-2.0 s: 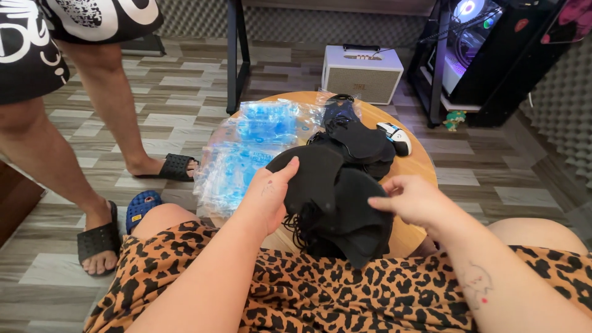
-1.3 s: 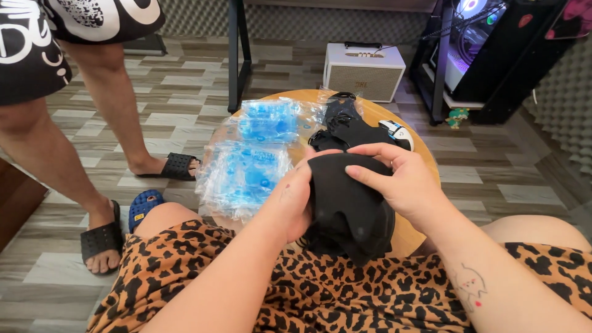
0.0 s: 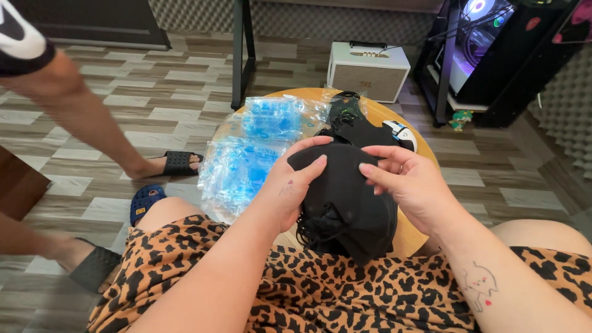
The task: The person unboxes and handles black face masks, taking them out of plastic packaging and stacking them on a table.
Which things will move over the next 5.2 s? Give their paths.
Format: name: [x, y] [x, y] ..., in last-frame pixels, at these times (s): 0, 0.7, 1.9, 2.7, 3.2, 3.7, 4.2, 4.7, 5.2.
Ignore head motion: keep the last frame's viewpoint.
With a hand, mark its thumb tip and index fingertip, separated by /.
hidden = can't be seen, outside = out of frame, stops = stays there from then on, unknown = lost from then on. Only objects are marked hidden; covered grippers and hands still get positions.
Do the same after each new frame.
stack of black face masks: [335, 185] [302, 172] [348, 204] [342, 193] [343, 195] [296, 169] [300, 173] [343, 196] [346, 196]
black face mask: [338, 185] [302, 172] hidden hidden hidden hidden hidden hidden hidden
black face mask: hidden [359, 205] [352, 204] [344, 193] [344, 195] [296, 169] hidden hidden hidden
black face mask: hidden hidden hidden hidden hidden [357, 218] [372, 179] [347, 196] [348, 196]
left hand: [325, 152]/[331, 139] [282, 146]/[287, 136] [333, 148]/[359, 155] [337, 157]/[342, 147] [336, 154]/[342, 147] [273, 144]/[281, 136] [266, 135]/[288, 138] [288, 137]/[339, 151] [273, 137]/[351, 147]
right hand: [365, 169]/[368, 150] [374, 198]/[390, 191] [348, 171]/[353, 164] [357, 160]/[353, 150] [352, 160]/[349, 148] [363, 219]/[386, 210] [388, 169]/[397, 163] [351, 168]/[354, 153] [351, 165]/[357, 153]

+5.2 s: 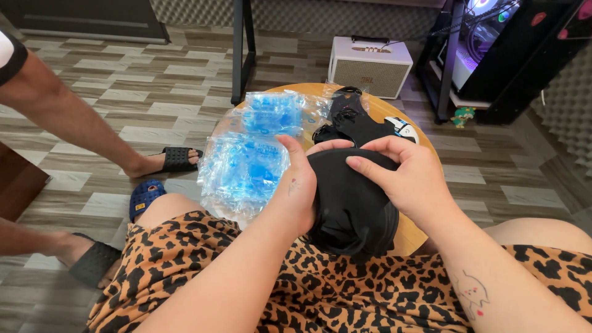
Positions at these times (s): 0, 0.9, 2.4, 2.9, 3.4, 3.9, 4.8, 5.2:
stack of black face masks: [348, 192] [342, 183] [343, 194] [349, 197] [346, 184] [349, 191] [311, 171] [307, 172]
left hand: [274, 132]/[353, 142] [337, 143]/[341, 134] [284, 132]/[337, 150] [289, 133]/[356, 152] [330, 137]/[342, 135] [342, 145]/[348, 139] [289, 141]/[296, 137] [283, 142]/[290, 138]
right hand: [354, 161]/[359, 149] [368, 156]/[369, 142] [355, 156]/[356, 147] [351, 157]/[358, 155] [370, 148]/[371, 136] [363, 151]/[360, 141] [369, 199]/[385, 197] [379, 187]/[385, 181]

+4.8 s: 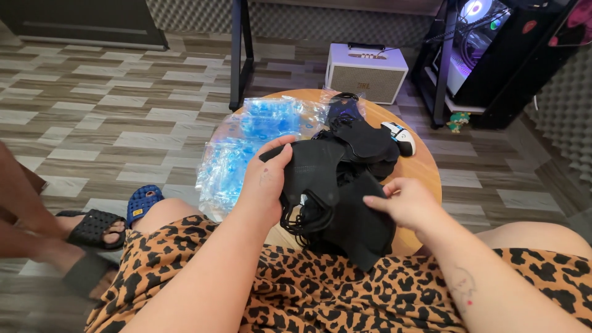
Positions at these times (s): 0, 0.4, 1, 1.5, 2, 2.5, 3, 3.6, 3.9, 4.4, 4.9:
stack of black face masks: [310, 174] [306, 175] [305, 173] [305, 173] [313, 177] [349, 202] [352, 205] [354, 168] [357, 165] [304, 162] [305, 171]
black face mask: [361, 215] [361, 212] [359, 218] [360, 211] [379, 183] [353, 202] [354, 205] hidden hidden hidden hidden
left hand: [288, 144]/[295, 140] [282, 145]/[289, 141] [281, 143]/[289, 139] [277, 141]/[289, 138] [270, 133]/[303, 142] [292, 139]/[353, 155] [343, 153]/[357, 155] [350, 141]/[349, 129] [360, 144]/[360, 135] [291, 139]/[291, 144] [285, 148]/[289, 138]
right hand: [368, 202]/[383, 200] [377, 189]/[383, 184] [371, 214]/[387, 203] [380, 199]/[391, 197] [386, 155]/[385, 140] [349, 168]/[353, 157] [349, 171]/[372, 154] [369, 155]/[377, 143] [373, 154]/[384, 141] [358, 202]/[381, 193] [371, 203]/[385, 189]

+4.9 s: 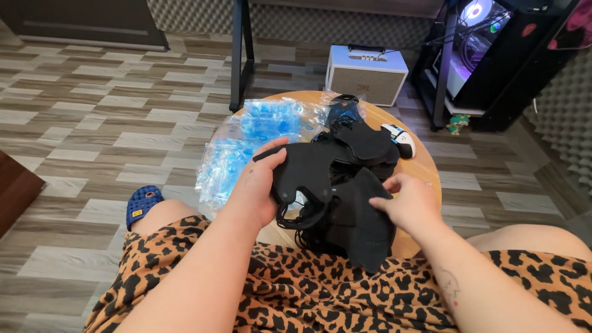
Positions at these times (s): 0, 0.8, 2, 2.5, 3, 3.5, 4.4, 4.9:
stack of black face masks: [303, 173] [353, 207] [354, 191] [354, 194] [339, 188] [294, 157] [315, 181] [349, 209]
black face mask: [363, 215] [356, 207] [356, 191] [356, 194] [341, 188] [294, 157] hidden hidden
black face mask: hidden hidden hidden hidden hidden [360, 217] [374, 189] [354, 209]
left hand: [284, 150]/[288, 140] [303, 144]/[352, 163] [346, 143]/[350, 140] [349, 151]/[357, 148] [323, 146]/[329, 141] [268, 136]/[277, 132] [299, 149]/[305, 144] [296, 137]/[361, 167]
right hand: [370, 205]/[384, 191] [351, 177]/[356, 162] [371, 146]/[367, 137] [372, 143]/[364, 145] [367, 146]/[361, 153] [358, 217]/[391, 202] [379, 150]/[370, 133] [342, 183]/[351, 169]

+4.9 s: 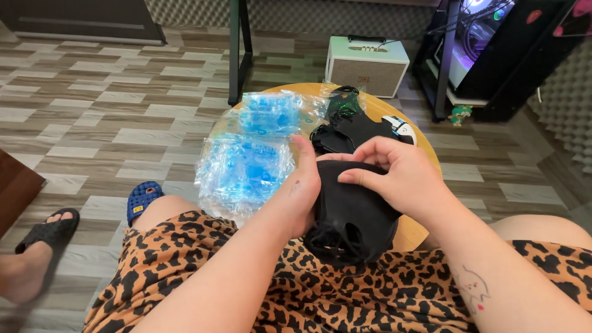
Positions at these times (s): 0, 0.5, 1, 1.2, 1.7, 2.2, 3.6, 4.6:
stack of black face masks: [350, 203] [355, 205] [342, 182] [340, 185] [350, 195] [356, 190] [354, 192] [355, 172]
clear plastic bag: hidden hidden hidden hidden [243, 171] [249, 170] [249, 169] [308, 122]
left hand: [295, 130]/[362, 160] [342, 141]/[361, 152] [337, 127]/[346, 129] [338, 136]/[346, 137] [343, 159]/[336, 170] [272, 204]/[249, 189] [263, 188]/[257, 194] [273, 109]/[283, 122]
right hand: [342, 177]/[351, 163] [344, 172]/[376, 149] [360, 151]/[356, 136] [355, 160]/[353, 151] [360, 170]/[354, 166] [371, 168]/[369, 164] [370, 172]/[367, 169] [379, 149]/[376, 141]

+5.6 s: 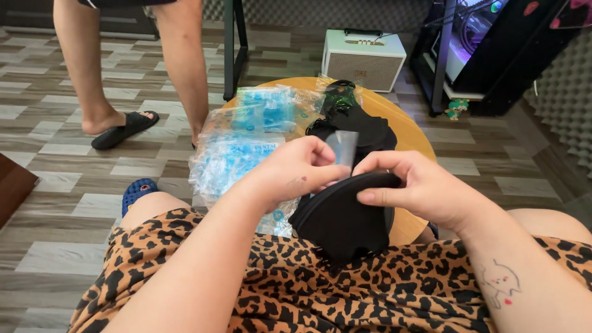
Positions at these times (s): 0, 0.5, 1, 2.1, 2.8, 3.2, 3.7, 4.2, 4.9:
stack of black face masks: [342, 213] [347, 206] [364, 179] [359, 177] [360, 176] [354, 171] [348, 172] [351, 179] [346, 177]
clear plastic bag: [326, 166] [320, 155] [301, 159] [307, 146] [323, 155] [332, 151] [341, 163] [351, 175] [348, 177]
left hand: [347, 173]/[332, 164] [323, 161]/[324, 144] [313, 163]/[315, 145] [334, 151]/[338, 127] [369, 162]/[373, 147] [376, 161]/[383, 150] [326, 142]/[336, 159] [352, 157]/[352, 158] [346, 159]/[341, 157]
right hand: [356, 195]/[350, 181] [363, 188]/[359, 174] [374, 156]/[374, 141] [368, 156]/[360, 151] [365, 156]/[353, 155] [365, 166]/[357, 159] [369, 158]/[355, 140] [360, 157]/[361, 144] [361, 163]/[365, 152]

